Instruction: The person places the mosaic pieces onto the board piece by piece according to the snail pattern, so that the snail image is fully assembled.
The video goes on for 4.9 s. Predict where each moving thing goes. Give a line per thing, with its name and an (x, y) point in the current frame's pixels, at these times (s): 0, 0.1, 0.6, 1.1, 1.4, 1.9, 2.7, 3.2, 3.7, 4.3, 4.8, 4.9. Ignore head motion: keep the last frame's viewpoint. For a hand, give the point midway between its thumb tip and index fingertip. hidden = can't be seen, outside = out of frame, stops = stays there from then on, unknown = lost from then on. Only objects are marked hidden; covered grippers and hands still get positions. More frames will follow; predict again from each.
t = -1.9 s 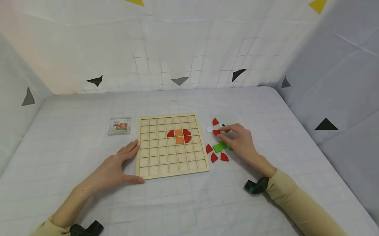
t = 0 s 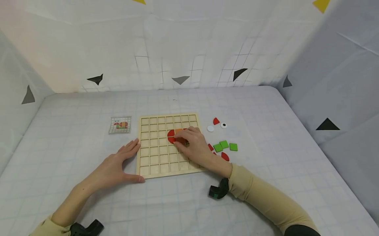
red quarter-circle tile: (211, 147) (211, 147) (211, 147) (211, 147) (211, 147) (211, 147) (211, 146) (211, 146) (211, 145) (196, 142) (191, 147) (191, 147)
right hand: (178, 141) (178, 141) (181, 136) (214, 136) (221, 140) (217, 148) (217, 147) (216, 148) (214, 147) (200, 144) (195, 148) (195, 148)

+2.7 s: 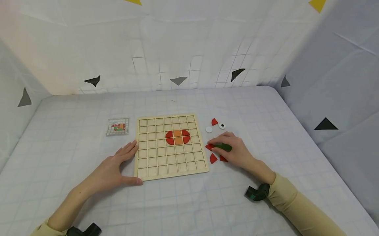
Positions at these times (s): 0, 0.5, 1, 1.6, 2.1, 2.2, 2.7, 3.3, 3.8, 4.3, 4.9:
red quarter-circle tile: (210, 147) (209, 147) (209, 146) (194, 143) (189, 148) stops
green square tile: (225, 147) (225, 147) (225, 147) (225, 147) (225, 147) (225, 147) (225, 147) (225, 147) (225, 147) (226, 143) (214, 140)
right hand: (215, 148) (215, 149) (213, 148) (198, 145) (193, 149) (193, 149) (195, 146) (226, 134) (231, 147) (231, 145) (220, 141)

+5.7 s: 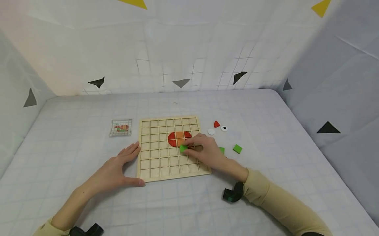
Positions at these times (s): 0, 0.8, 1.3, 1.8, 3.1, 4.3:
green square tile: (237, 149) (237, 149) (237, 149) (237, 149) (238, 141) (184, 150)
right hand: (187, 149) (187, 152) (204, 133) (232, 139) (241, 142) (186, 150)

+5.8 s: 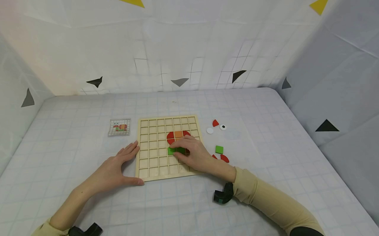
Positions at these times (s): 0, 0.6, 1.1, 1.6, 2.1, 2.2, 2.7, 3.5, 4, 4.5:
red quarter-circle tile: (214, 157) (214, 157) (214, 159) (212, 155) (211, 152) (211, 152) (192, 148) (162, 151) stops
right hand: (176, 152) (201, 137) (218, 157) (216, 156) (217, 154) (217, 153) (198, 148) (167, 152) (167, 152) (190, 143)

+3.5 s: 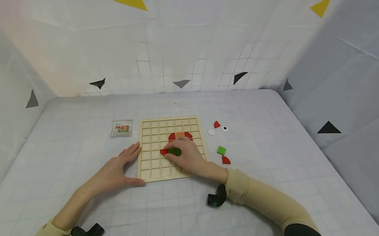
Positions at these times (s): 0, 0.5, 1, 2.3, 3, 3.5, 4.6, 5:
green square tile: (221, 151) (221, 151) hidden (222, 144) (217, 142) (180, 142) (164, 145) (164, 145)
right hand: (168, 153) (169, 153) (192, 144) (227, 146) (223, 143) (184, 142) (168, 145) (168, 145)

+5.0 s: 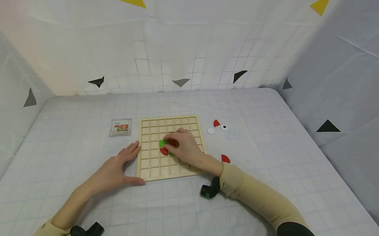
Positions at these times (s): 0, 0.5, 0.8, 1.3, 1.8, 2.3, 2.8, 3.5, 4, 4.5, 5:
red quarter-circle tile: (226, 159) (226, 159) (226, 159) (226, 159) (225, 151) (225, 150) (220, 145) (169, 135) (162, 136) stops
right hand: (167, 143) (192, 136) (214, 134) (228, 152) (229, 152) (229, 150) (223, 146) (169, 135) (164, 135) (165, 134) (182, 127)

